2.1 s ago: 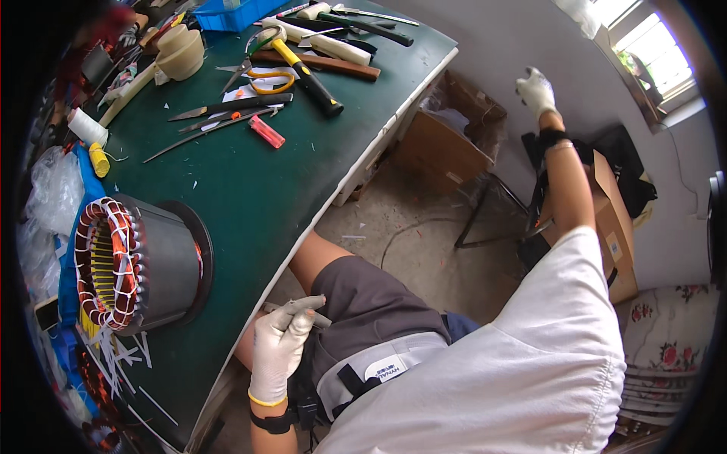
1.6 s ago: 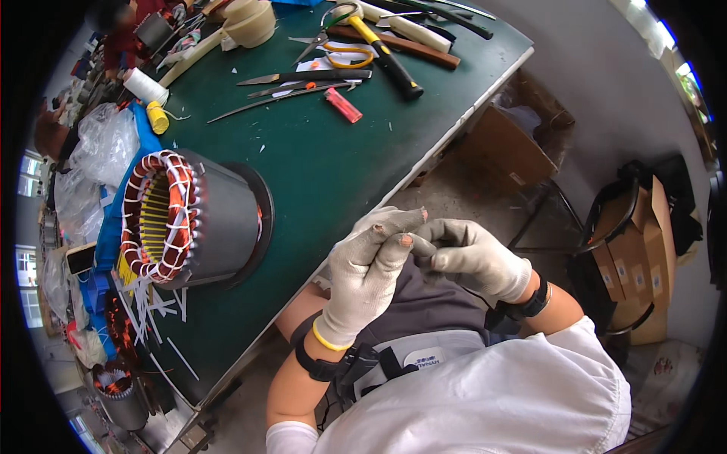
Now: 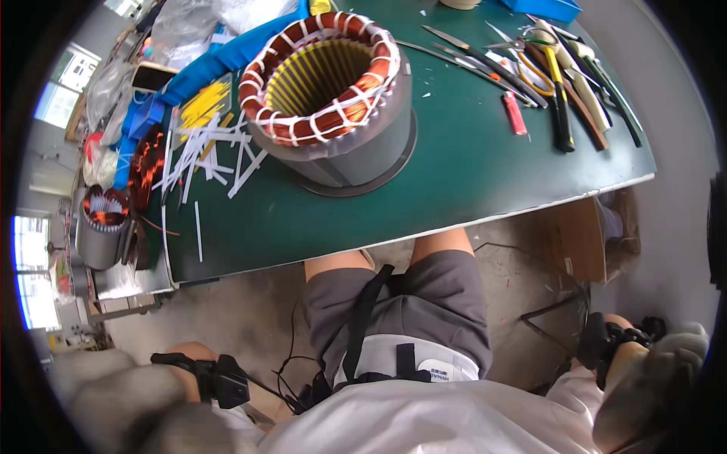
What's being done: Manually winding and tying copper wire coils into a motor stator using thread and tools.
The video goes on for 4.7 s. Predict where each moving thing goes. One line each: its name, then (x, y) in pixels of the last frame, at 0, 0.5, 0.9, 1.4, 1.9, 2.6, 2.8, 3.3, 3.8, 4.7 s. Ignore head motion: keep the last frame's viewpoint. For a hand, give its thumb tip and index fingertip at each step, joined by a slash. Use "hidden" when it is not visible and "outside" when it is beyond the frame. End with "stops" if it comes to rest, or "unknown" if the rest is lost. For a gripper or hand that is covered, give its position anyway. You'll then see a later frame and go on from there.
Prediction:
motor stator with tied copper windings: (332, 100) (332, 100) (332, 100) (332, 100) (332, 100) (348, 80) (354, 97) (361, 112) (363, 125) (353, 79)
yellow-handled scissors: (523, 59) (523, 59) (523, 59) (523, 59) (536, 51) (632, 59) (652, 60) (572, 111) (494, 110) (541, 71)
left hand: outside/(199, 404) outside/(213, 411) outside/(315, 452) (383, 116)/(377, 73) (355, 151)/(306, 103) (408, 123)/(375, 119) (426, 154)/(377, 175) (433, 176)/(390, 175) (430, 187)/(395, 182) (376, 83)/(347, 82)
right hand: (469, 200)/(447, 177) outside/(670, 367) (575, 297)/(567, 285) (415, 88)/(396, 61) (550, 57)/(551, 46) (619, 50)/(616, 38) (643, 77)/(627, 45) (564, 122)/(606, 99) (501, 111)/(543, 93) (540, 73)/(555, 73)

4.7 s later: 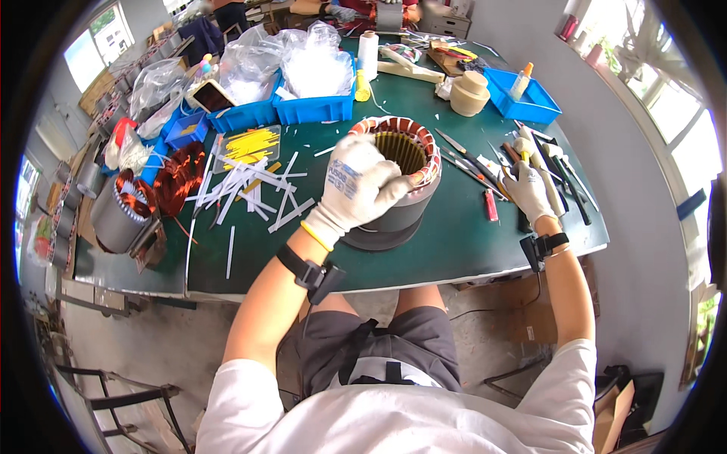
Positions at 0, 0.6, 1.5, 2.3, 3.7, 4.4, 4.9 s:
mallet with yellow and black handle: (524, 153) (524, 153) (524, 153) (524, 153) (487, 85) (437, 174) (435, 162)
left hand: (410, 182)/(392, 177) (396, 195)/(387, 153) (415, 212)/(390, 203) (353, 175)/(362, 150) (399, 228)/(352, 140) (413, 238)/(364, 151) (415, 236)/(349, 159)
right hand: (505, 174)/(516, 173) (480, 220)/(482, 204) (481, 243)/(486, 220) (469, 248)/(475, 228) (542, 105)/(525, 116) (488, 303)/(472, 213) (512, 247)/(480, 220)

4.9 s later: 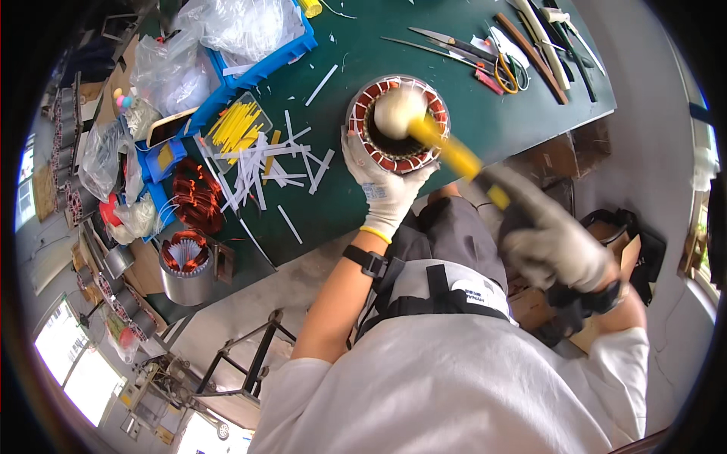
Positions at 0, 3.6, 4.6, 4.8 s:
mallet with yellow and black handle: (452, 153) (668, 102) (437, 177) (476, 87)
left hand: (437, 165)/(356, 130) (424, 174)/(356, 102) (428, 169)/(352, 111) (423, 172)/(335, 124)
right hand: (514, 251)/(495, 186) (636, 146)/(630, 124) (564, 183)/(566, 138) (553, 216)/(532, 168)

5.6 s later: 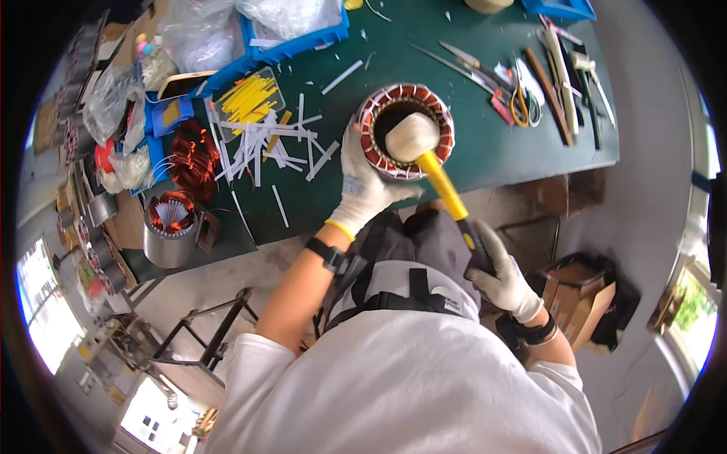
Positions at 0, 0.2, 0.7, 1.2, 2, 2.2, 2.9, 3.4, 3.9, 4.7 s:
mallet with yellow and black handle: (441, 184) (548, 132) (463, 97) (480, 169) (403, 154) (418, 115) (486, 134) (474, 114) (431, 105) (473, 198)
left hand: (418, 186)/(357, 118) (381, 124)/(341, 91) (377, 96)/(372, 91) (373, 101)/(367, 96) (305, 139)/(317, 131) (352, 129)/(339, 113) (387, 114)/(378, 82) (376, 122)/(359, 102) (322, 123)/(327, 110) (385, 131)/(360, 102)
right hand: (475, 278)/(477, 223) (510, 204)/(520, 171) (486, 137)/(491, 135) (499, 202)/(497, 202) (431, 189)/(446, 183) (442, 155)/(461, 153) (500, 167)/(494, 182) (485, 159)/(488, 167) (458, 146)/(468, 149) (479, 229)/(487, 230)

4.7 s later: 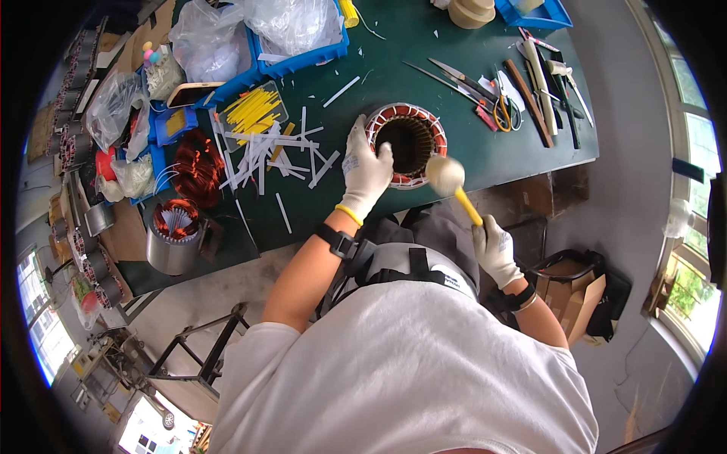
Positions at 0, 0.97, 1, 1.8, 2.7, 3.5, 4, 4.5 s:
motor stator with tied copper windings: (406, 144) (399, 148) (398, 149) (394, 152) (387, 133) (399, 131) stops
mallet with yellow and black handle: (463, 202) (458, 78) (453, 78) (470, 85) stops
round beige shaping block: (471, 11) (471, 11) (471, 11) (455, 54) (387, 163) (402, 144) stops
flat white plastic bar: (542, 86) (542, 86) (542, 86) (542, 86) (542, 86) (540, 84) (436, 110) (434, 95)
left hand: (384, 143)/(361, 117) (351, 136)/(336, 127) (364, 141)/(343, 126) (314, 181)/(326, 174) (349, 132)/(359, 129) (427, 163)/(424, 143) (418, 161)/(418, 147) (418, 163)/(420, 150)
right hand: (471, 227)/(478, 228) (479, 103)/(484, 85) (476, 94)/(481, 73) (472, 51)/(473, 20) (404, 116)/(399, 113) (547, 121)/(544, 120) (456, 166)/(459, 171) (455, 146)/(449, 160)

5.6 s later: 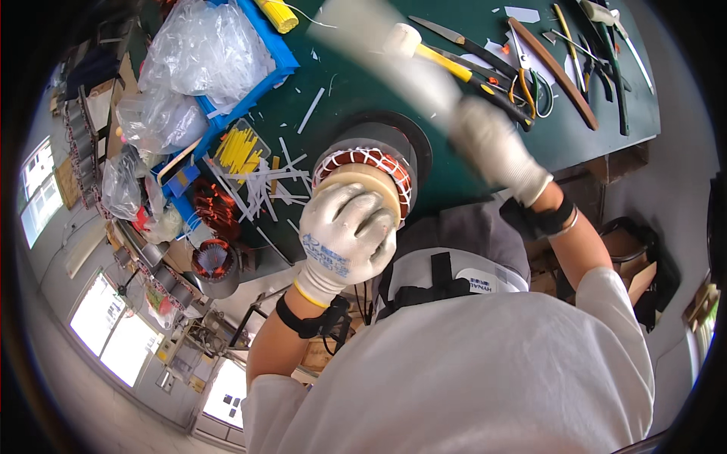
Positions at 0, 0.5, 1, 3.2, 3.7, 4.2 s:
flat white plastic bar: (392, 62) (382, 81) (377, 152) (484, 73) (360, 143) (374, 83)
left hand: (381, 228)/(380, 221) (378, 227)/(379, 221) (377, 212)/(371, 206) (399, 209)/(385, 213) (397, 226)/(384, 225) (397, 214)/(390, 211)
right hand: (444, 129)/(441, 137) (447, 134)/(446, 140) (439, 168)/(434, 174) (487, 137)/(479, 137) (439, 146)/(440, 144) (452, 142)/(461, 139)

